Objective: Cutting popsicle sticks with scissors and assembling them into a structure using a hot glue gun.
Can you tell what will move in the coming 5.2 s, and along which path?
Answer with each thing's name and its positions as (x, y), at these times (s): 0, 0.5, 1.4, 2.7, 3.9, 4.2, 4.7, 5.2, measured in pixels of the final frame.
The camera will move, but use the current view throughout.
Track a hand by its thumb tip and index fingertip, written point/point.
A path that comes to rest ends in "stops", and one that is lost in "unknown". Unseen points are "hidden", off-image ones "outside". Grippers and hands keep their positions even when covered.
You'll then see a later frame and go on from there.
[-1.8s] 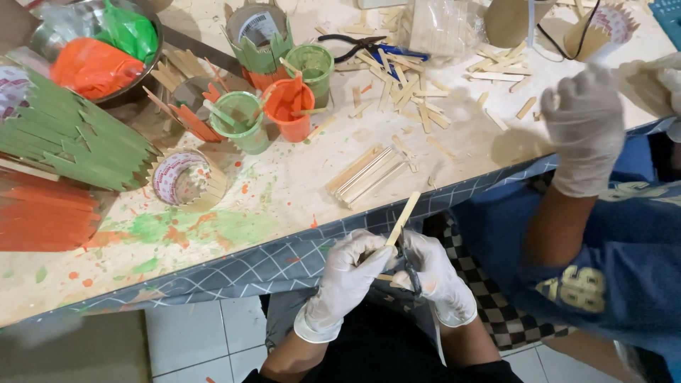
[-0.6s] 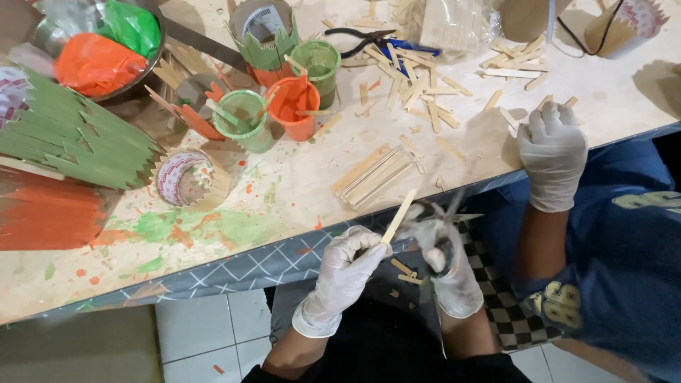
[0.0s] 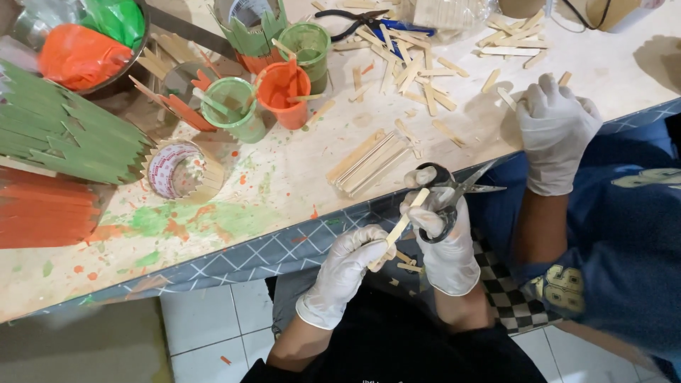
black-handled scissors: (448, 198) (403, 254) (407, 256) (438, 149) (399, 247) (399, 247) (394, 245) (402, 234)
wooden popsicle stick: (405, 221) (382, 208) (398, 219) (369, 207) (370, 221) (369, 221) (363, 220) (360, 216)
left hand: (387, 244)/(389, 249) (376, 237)/(381, 242) (385, 248)/(387, 258) (375, 208)/(371, 202) (372, 219)/(363, 215) (372, 219)/(364, 215) (370, 220)/(363, 215) (364, 216)/(354, 215)
right hand: (386, 273)/(391, 243) (376, 280)/(384, 249) (379, 280)/(399, 266) (464, 144)/(409, 155) (360, 261)/(379, 246) (365, 257)/(381, 246) (358, 256)/(378, 243) (373, 252)/(388, 248)

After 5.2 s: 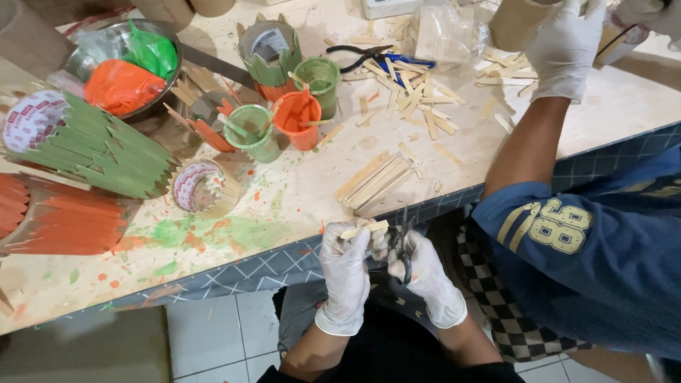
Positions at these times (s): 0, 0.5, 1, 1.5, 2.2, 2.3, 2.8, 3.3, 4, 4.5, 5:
black-handled scissors: (404, 247) (444, 270) (468, 279) (429, 272) (417, 272) (417, 259) (420, 249) (436, 240) (437, 246) (436, 246) (431, 245)
wooden popsicle stick: (364, 229) (428, 150) hidden hidden hidden hidden hidden hidden hidden hidden hidden
wooden popsicle stick: hidden hidden hidden hidden (359, 149) (380, 171) (421, 214) (434, 209) (447, 203) (438, 205) (432, 210)
left hand: (367, 228)/(358, 227) (434, 154)/(425, 129) (502, 89)/(487, 78) (353, 180)/(346, 173) (347, 165)/(343, 167) (369, 195)/(370, 189) (408, 235)/(409, 231) (413, 242)/(420, 235) (415, 234)/(422, 225) (414, 238)/(421, 234) (410, 243)/(415, 233)
right hand: (376, 264)/(391, 261) (422, 284)/(416, 252) (441, 291)/(437, 260) (401, 278)/(401, 251) (400, 275)/(394, 252) (405, 271)/(395, 248) (403, 262)/(408, 250) (413, 247)/(423, 244) (412, 255)/(418, 239) (410, 253)/(420, 241) (409, 253)/(413, 241)

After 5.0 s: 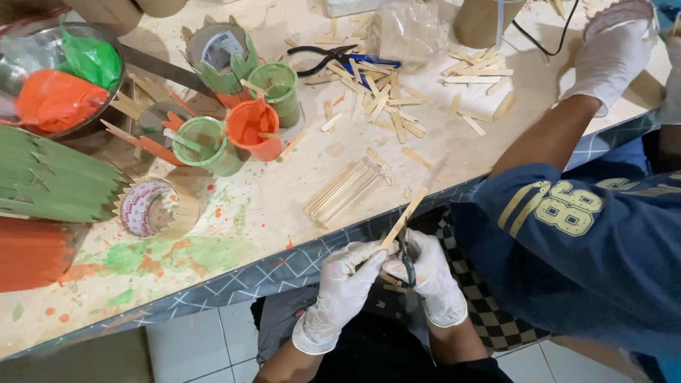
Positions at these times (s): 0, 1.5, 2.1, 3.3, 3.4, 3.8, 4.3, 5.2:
black-handled scissors: (405, 253) (391, 265) (390, 266) (436, 236) (436, 233) (444, 227) (454, 140) (383, 271)
wooden popsicle stick: (403, 219) (384, 227) (382, 224) (383, 242) (387, 243) (368, 278) (361, 251) (356, 247)
left hand: (383, 255)/(388, 244) (376, 256)/(375, 263) (375, 253)/(375, 262) (365, 263)/(375, 271) (363, 263)/(375, 274) (373, 278)/(355, 295) (364, 255)/(370, 252) (357, 246)/(351, 240)
right hand: (383, 263)/(387, 250) (375, 280)/(378, 265) (378, 276)/(388, 271) (367, 238)/(373, 225) (372, 240)/(380, 227) (376, 208)/(391, 191) (453, 128)/(454, 125) (350, 278)/(363, 273)

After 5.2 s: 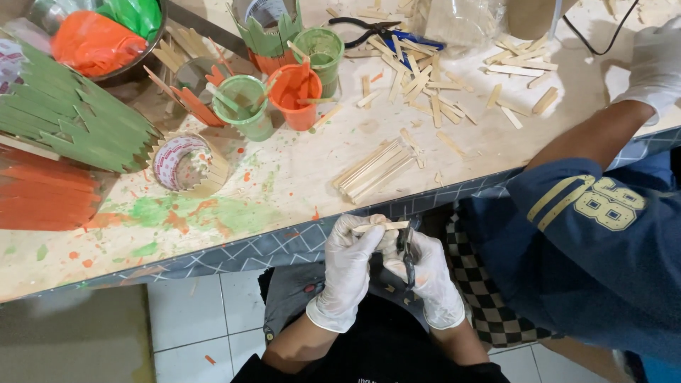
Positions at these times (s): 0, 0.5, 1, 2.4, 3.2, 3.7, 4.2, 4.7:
black-handled scissors: (409, 252) (407, 253) (403, 250) (603, 76) (415, 245) (416, 246) (413, 247) (418, 244)
wooden popsicle stick: hidden hidden hidden hidden hidden hidden (363, 138) (385, 158)
left hand: (383, 226)/(377, 219) (381, 225)/(374, 219) (382, 224)/(375, 216) (355, 179)/(354, 165) (358, 174)/(353, 166) (357, 170)/(355, 163) (346, 154)/(348, 144) (357, 168)/(362, 160)
right hand: (375, 256)/(388, 252) (376, 258)/(387, 253) (375, 257)/(389, 257) (585, 88)/(593, 106) (390, 234)/(401, 222) (389, 237)/(401, 225) (384, 239)/(395, 226) (394, 238)/(403, 224)

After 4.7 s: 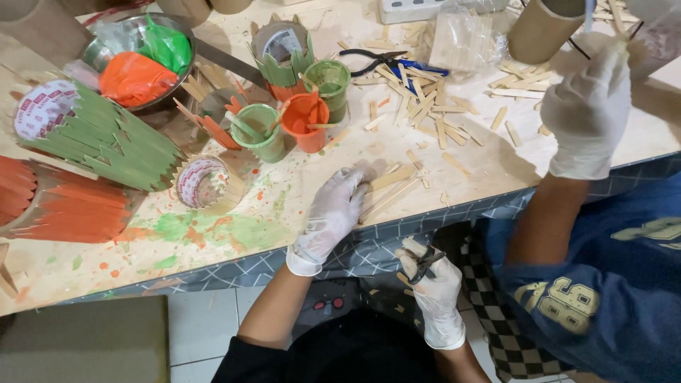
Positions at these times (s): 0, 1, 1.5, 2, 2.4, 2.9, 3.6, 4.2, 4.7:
black-handled scissors: (425, 264) (423, 259) (408, 270) (410, 275) (409, 272) (412, 288) (413, 280) (410, 279) (453, 239)
wooden popsicle stick: (392, 179) (379, 159) (401, 228) (401, 238) (401, 240) (405, 244) (407, 238) (407, 240) (408, 245)
left hand: (365, 188)/(370, 180) (360, 176)/(366, 169) (390, 249)/(391, 239) (387, 259)/(387, 250) (393, 260)/(392, 250) (398, 271)/(397, 259) (400, 267)/(392, 261) (400, 264)/(395, 258) (398, 270)/(396, 266)
right hand: (401, 257)/(410, 243) (401, 257)/(404, 242) (382, 292)/(388, 268) (379, 286)/(393, 277) (382, 285)/(394, 281) (398, 272)/(403, 272) (387, 298)/(396, 281) (383, 300)/(395, 278) (413, 238)/(422, 195)

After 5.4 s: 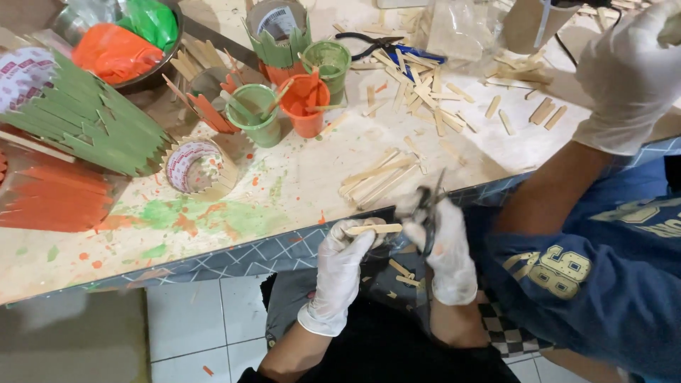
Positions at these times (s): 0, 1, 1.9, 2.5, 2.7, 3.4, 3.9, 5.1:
black-handled scissors: (430, 211) (401, 260) (449, 234) (462, 241) (464, 238) (521, 134) (438, 242) (408, 266)
wooden popsicle stick: (375, 229) (376, 234) (390, 232) (411, 239) (409, 240) hidden hidden hidden
left hand: (376, 230)/(372, 224) (379, 236)/(373, 232) (401, 234)/(396, 230) (392, 236)/(388, 235) (391, 238)/(385, 246) (360, 183)/(363, 163) (359, 185)/(353, 178) (393, 255)/(393, 248)
right hand: (393, 229)/(407, 200) (371, 267)/(384, 262) (409, 240)/(428, 214) (434, 225)/(459, 211) (445, 208)/(469, 197) (507, 145)/(529, 126) (409, 236)/(425, 215) (375, 280)/(390, 269)

